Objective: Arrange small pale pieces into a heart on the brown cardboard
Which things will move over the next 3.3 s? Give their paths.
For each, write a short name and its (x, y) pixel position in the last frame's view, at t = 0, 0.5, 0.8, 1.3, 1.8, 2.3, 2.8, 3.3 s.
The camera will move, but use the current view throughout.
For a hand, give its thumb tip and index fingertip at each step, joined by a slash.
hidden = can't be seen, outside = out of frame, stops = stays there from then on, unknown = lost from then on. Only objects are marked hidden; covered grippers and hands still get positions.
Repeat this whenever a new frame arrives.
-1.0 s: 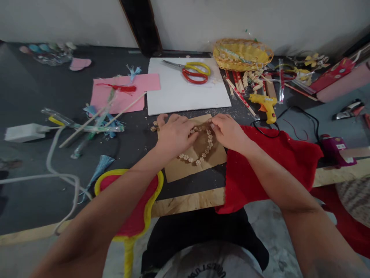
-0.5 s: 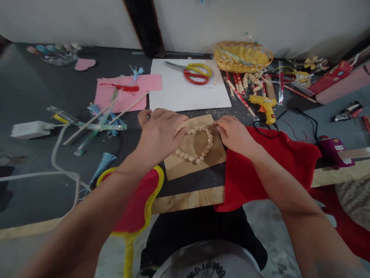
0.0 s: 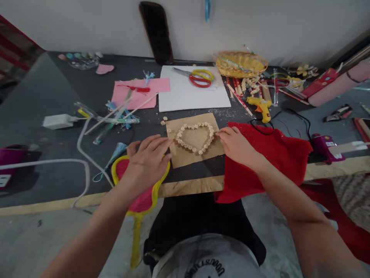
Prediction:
left hand: (167, 152)/(174, 142) (165, 176)/(170, 165) (155, 192)/(163, 179) (153, 195)/(160, 184) (152, 196)/(160, 186) (163, 170)/(172, 163) (171, 157)/(178, 152) (173, 157)/(179, 153)
right hand: (223, 139)/(215, 137) (197, 127)/(194, 123) (194, 128)/(194, 126) (194, 127)/(193, 127) (190, 130)/(186, 124) (185, 134)/(178, 130) (183, 136)/(179, 136) (181, 135)/(177, 134)

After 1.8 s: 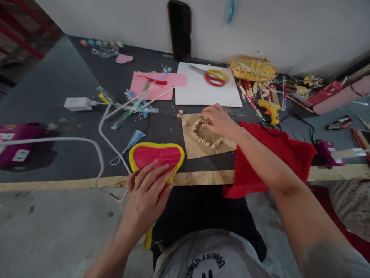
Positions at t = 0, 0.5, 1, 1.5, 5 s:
left hand: (167, 183)/(175, 173) (179, 159)/(187, 153) (185, 148)/(192, 144) (188, 148)/(193, 145) (193, 107)/(195, 106)
right hand: (203, 125)/(199, 119) (198, 129)/(191, 124) (196, 130)/(192, 130) (195, 129)/(190, 128) (233, 108)/(219, 104)

